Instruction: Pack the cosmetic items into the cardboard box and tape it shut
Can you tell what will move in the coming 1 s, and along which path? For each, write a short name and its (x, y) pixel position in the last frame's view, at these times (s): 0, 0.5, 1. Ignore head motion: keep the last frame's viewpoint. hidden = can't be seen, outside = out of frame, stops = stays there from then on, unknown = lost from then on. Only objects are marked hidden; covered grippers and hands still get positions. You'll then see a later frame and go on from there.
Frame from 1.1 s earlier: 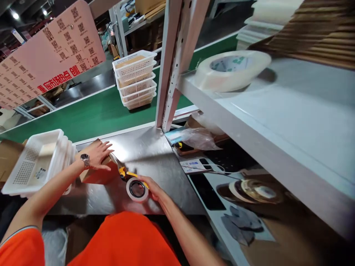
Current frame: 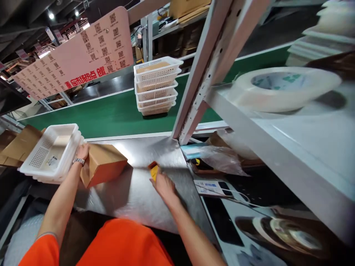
yellow tape dispenser with tape roll: (156, 174) (163, 167) (163, 167)

